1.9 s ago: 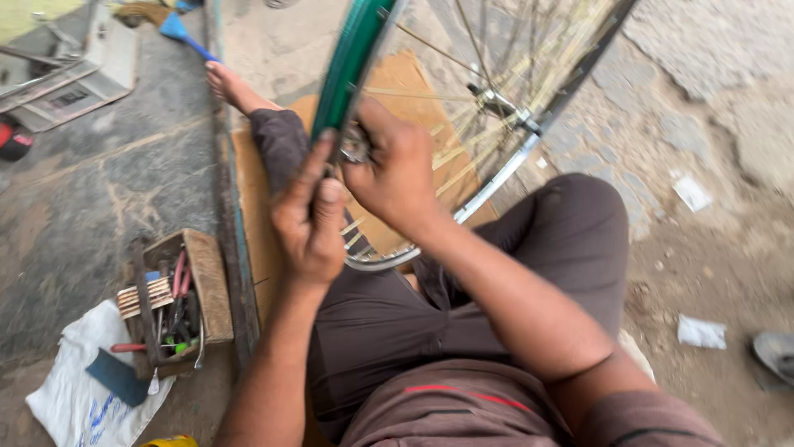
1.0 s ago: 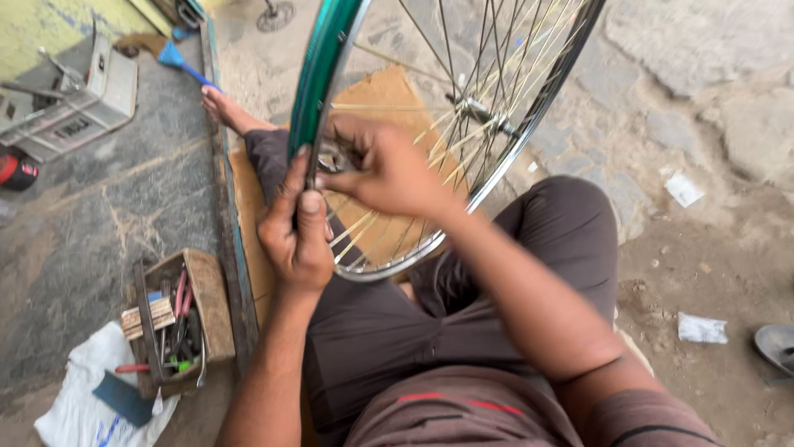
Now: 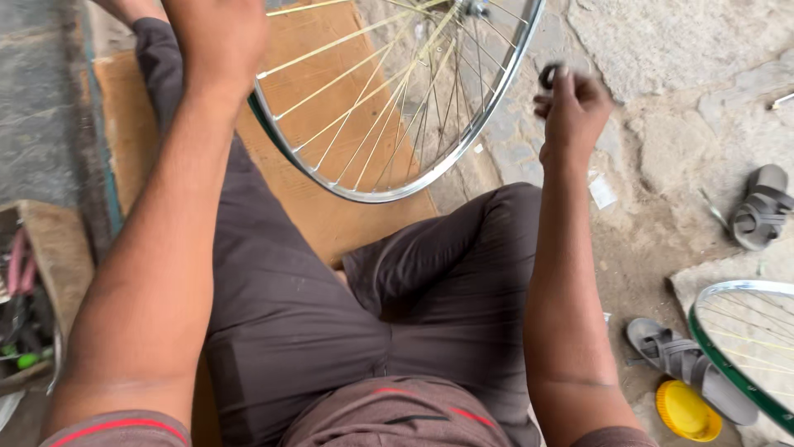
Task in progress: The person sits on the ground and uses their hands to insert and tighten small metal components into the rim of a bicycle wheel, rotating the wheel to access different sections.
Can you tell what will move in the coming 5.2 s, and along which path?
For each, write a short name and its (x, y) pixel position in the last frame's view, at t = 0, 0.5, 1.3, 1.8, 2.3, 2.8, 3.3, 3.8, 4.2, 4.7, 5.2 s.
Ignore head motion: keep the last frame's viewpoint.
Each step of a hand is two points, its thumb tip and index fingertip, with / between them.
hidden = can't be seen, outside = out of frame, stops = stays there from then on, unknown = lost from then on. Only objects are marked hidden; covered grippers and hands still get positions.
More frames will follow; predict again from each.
green-rimmed bicycle wheel: (440, 19) (389, 60) outside outside outside outside outside outside outside (395, 80) (425, 140)
round metal spoke wrench: (552, 77) hidden hidden hidden (484, 47) (508, 33) (534, 17) (535, 24) (515, 70) (549, 146) hidden
left hand: outside/(240, 2) (252, 88)/(229, 73) outside outside outside outside outside/(217, 0) outside outside (214, 124)/(171, 84) (169, 191)/(147, 167)
right hand: (565, 68)/(554, 78) (519, 123)/(510, 128) outside (528, 4)/(520, 16) (487, 50)/(477, 54) (502, 63)/(491, 62) (535, 14)/(530, 14) (530, 27)/(523, 31) (519, 63)/(512, 67) (550, 139)/(542, 145) (499, 146)/(473, 168)

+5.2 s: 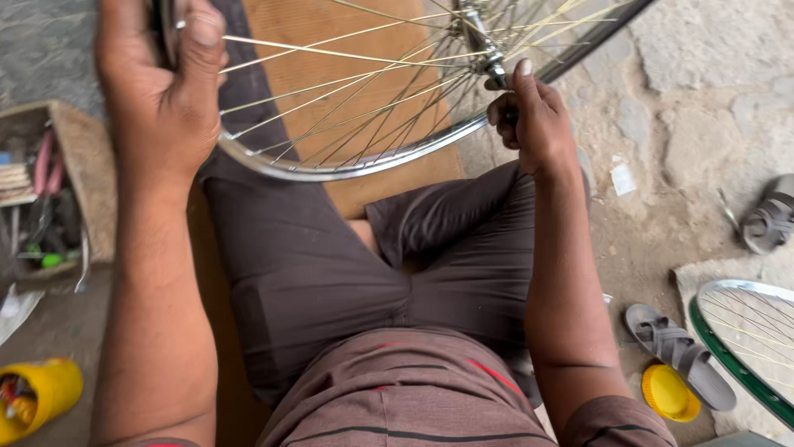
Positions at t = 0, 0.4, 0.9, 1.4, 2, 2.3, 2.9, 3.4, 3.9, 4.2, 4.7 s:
green-rimmed bicycle wheel: (465, 31) (496, 18) (516, 17) (517, 22) (496, 5) (509, 1) (509, 4) outside (543, 6) (530, 4) (529, 20)
round metal spoke wrench: hidden hidden hidden (427, 197) (366, 37) (383, 37) (383, 44) (376, 48) (354, 74) (353, 81) (361, 72)
left hand: (213, 21)/outside (268, 118)/(253, 92) (324, 106)/(299, 6) (314, 80)/outside (296, 107)/(275, 23) (307, 112)/(289, 28) (296, 112)/(276, 33) (280, 115)/(275, 47) (303, 132)/(293, 66) (312, 129)/(301, 65) (331, 117)/(325, 55)
right hand: (531, 64)/(499, 89) (537, 59)/(512, 84) (537, 67)/(525, 90) (445, 178)/(423, 181) (354, 73)/(362, 6) (356, 80)/outside (362, 93)/outside (381, 79)/(357, 17) (350, 78)/(330, 42) (364, 87)/(339, 49) (350, 107)/(342, 58)

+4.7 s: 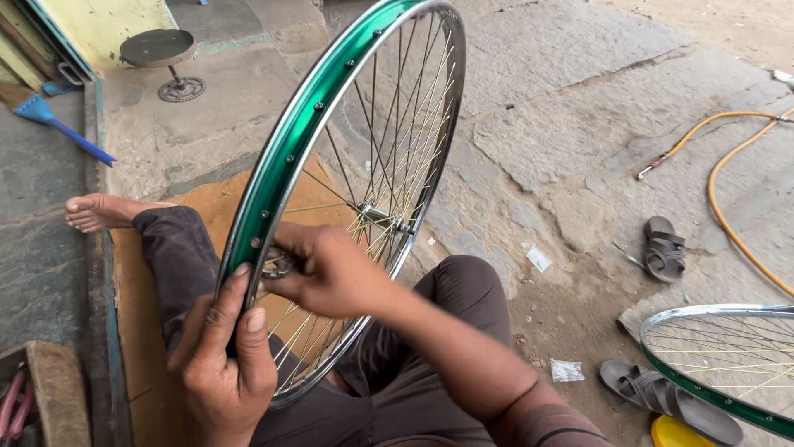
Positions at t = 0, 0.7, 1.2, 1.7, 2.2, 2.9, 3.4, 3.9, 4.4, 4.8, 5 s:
green-rimmed bicycle wheel: (370, 211) (360, 202) (356, 197) (360, 197) (356, 199) (350, 193) (378, 176) (378, 192) (390, 183) (385, 191) (387, 194)
round metal spoke wrench: (275, 263) (269, 254) (271, 253) (279, 231) (274, 235) (259, 274) (260, 247) (281, 271) (284, 239) (337, 224) (290, 250)
left hand: (255, 301)/(244, 265) (253, 299)/(238, 262) (245, 303)/(232, 265) (265, 312)/(232, 270) (263, 315)/(230, 274) (241, 318)/(228, 278) (250, 313)/(236, 277) (230, 310)/(221, 275) (270, 304)/(245, 274) (269, 295)/(241, 254) (267, 300)/(252, 255)
right hand: (272, 289)/(261, 258) (256, 274)/(255, 224) (237, 266)/(252, 246) (297, 224)/(290, 215) (264, 267)/(282, 208) (263, 278)/(243, 257) (253, 290)/(255, 244) (258, 280)/(259, 243) (277, 240)/(295, 236) (328, 241)/(336, 206) (295, 264)/(289, 231)

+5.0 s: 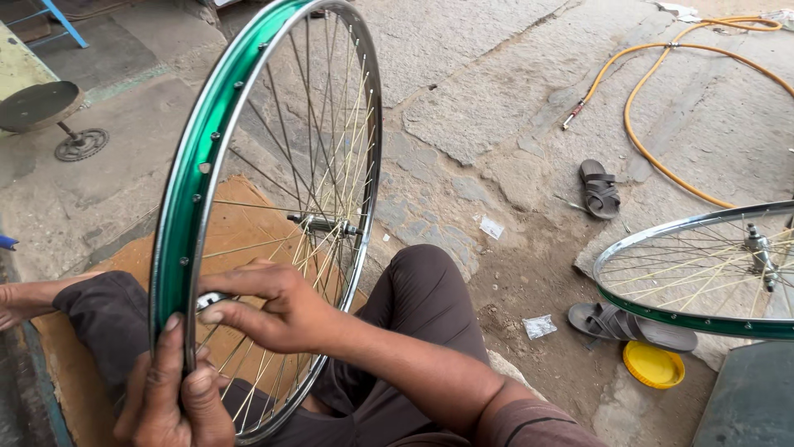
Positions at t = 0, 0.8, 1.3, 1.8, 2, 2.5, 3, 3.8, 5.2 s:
green-rimmed bicycle wheel: (304, 221) (313, 225) (311, 215) (309, 212) (317, 221) (309, 213) (306, 236) (304, 230) (298, 237)
round metal spoke wrench: (212, 300) (228, 300) (264, 290) (272, 302) (255, 299) (205, 254) (202, 297) (195, 291) (206, 283)
left hand: (201, 357)/(173, 315) (212, 344)/(193, 302) (240, 333)/(220, 290) (244, 340)/(225, 299) (234, 340)/(218, 299) (209, 347)/(171, 310) (192, 350)/(166, 309) (179, 335)/(161, 297) (184, 337)/(160, 312)
right hand: (219, 314)/(208, 282) (236, 308)/(206, 299) (237, 291)/(251, 277) (226, 302)/(233, 273) (257, 328)/(239, 308) (217, 270)/(209, 263) (215, 303)/(199, 282) (205, 325)/(175, 283) (195, 294)/(171, 256)

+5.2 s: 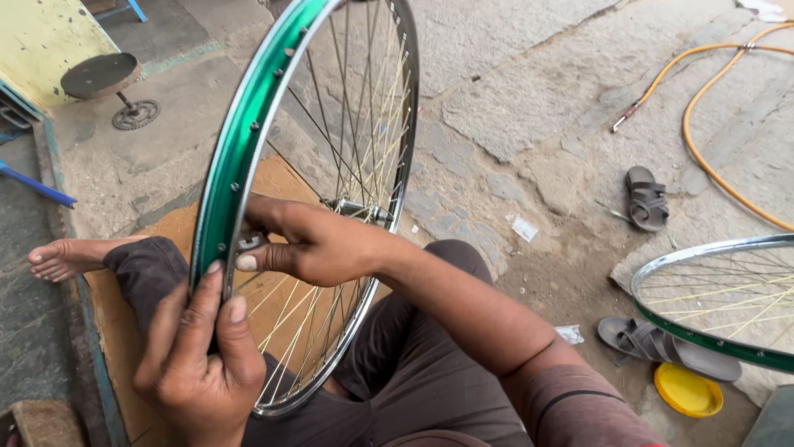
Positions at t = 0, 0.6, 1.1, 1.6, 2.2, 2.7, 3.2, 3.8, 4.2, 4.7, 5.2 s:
green-rimmed bicycle wheel: (342, 204) (358, 193) (338, 201) (344, 203) (331, 201) (312, 185) (292, 178) (317, 215) (332, 207) (328, 201) (324, 184)
round metal spoke wrench: (252, 242) (262, 239) (279, 213) (233, 248) (249, 244) (293, 242) (287, 247) (281, 253) (277, 257) (274, 245) (277, 250)
left hand: (231, 290)/(211, 265) (233, 314)/(220, 287) (216, 313)/(177, 278) (210, 296)/(199, 255) (234, 290)/(219, 251) (264, 287)/(210, 245) (289, 286)/(207, 248) (246, 297)/(225, 252) (256, 299)/(239, 258) (259, 295)/(241, 250) (258, 289)/(238, 246)
right hand: (242, 250)/(221, 213) (239, 242)/(253, 217) (285, 222)/(290, 200) (244, 279)/(238, 247) (242, 270)/(238, 233) (259, 251)/(281, 230) (304, 254)/(304, 204) (273, 230)/(264, 258) (238, 269)/(231, 247) (275, 257)/(258, 227) (279, 265)/(260, 247)

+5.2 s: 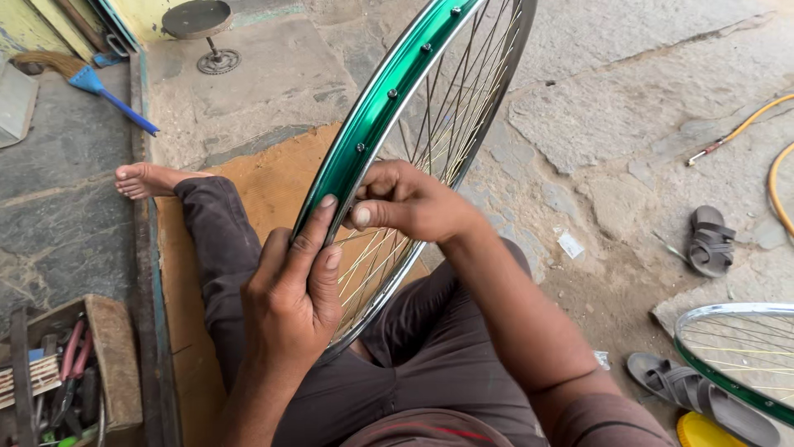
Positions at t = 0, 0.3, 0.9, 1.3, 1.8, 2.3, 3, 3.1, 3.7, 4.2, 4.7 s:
green-rimmed bicycle wheel: (416, 161) (413, 183) (412, 193) (409, 189) (419, 183) (415, 189) (395, 187) (396, 187) (413, 179) (411, 193) (410, 194)
round metal spoke wrench: (351, 216) (354, 190) (330, 225) (324, 218) (332, 223) (339, 238) (295, 228) (302, 226) (337, 191) (308, 210) (308, 207)
left hand: (332, 248)/(324, 203) (334, 260)/(319, 216) (315, 251)/(309, 209) (306, 256)/(300, 214) (300, 254)/(295, 218) (306, 270)/(301, 231) (288, 257)/(269, 219) (288, 256)/(266, 216) (299, 258)/(281, 217) (294, 261)/(281, 216) (291, 254)/(279, 207)
right hand: (350, 231)/(336, 210) (330, 201)/(345, 176) (338, 202)/(318, 202) (334, 230)/(314, 217) (307, 226)/(325, 207) (325, 255)/(319, 229) (294, 260)/(277, 228) (281, 248)/(291, 231) (338, 225)/(341, 191) (325, 202)/(299, 192) (289, 221)/(284, 183)

